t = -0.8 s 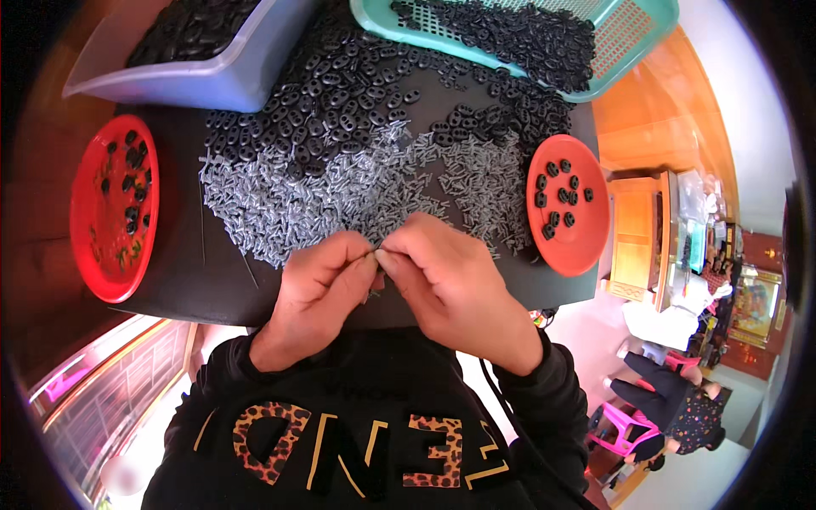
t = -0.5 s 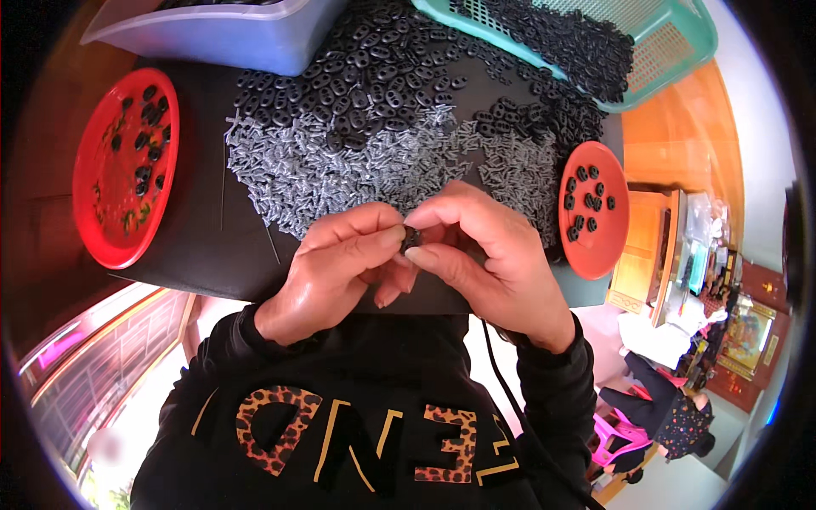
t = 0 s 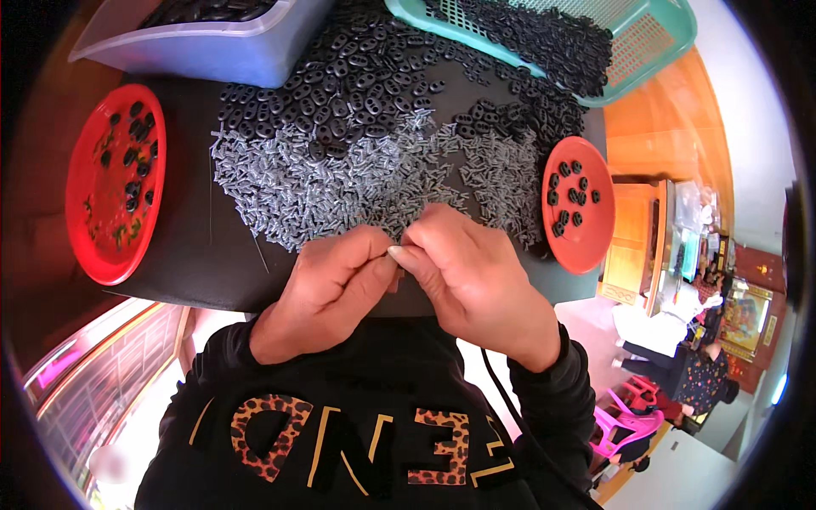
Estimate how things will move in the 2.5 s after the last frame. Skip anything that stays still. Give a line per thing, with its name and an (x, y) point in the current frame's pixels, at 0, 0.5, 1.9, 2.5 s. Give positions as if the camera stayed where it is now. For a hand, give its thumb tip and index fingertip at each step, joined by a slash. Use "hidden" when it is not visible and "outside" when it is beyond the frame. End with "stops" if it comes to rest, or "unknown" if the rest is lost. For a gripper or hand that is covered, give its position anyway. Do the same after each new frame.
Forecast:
small metal spring: hidden hidden (466, 155) (406, 239)
left hand: (387, 261)/(389, 271) (367, 259)/(376, 270) (382, 254)/(387, 266) (383, 262)/(396, 270)
right hand: (400, 256)/(418, 250) (494, 171)/(494, 166) (477, 154)/(480, 150) (420, 235)/(416, 236)

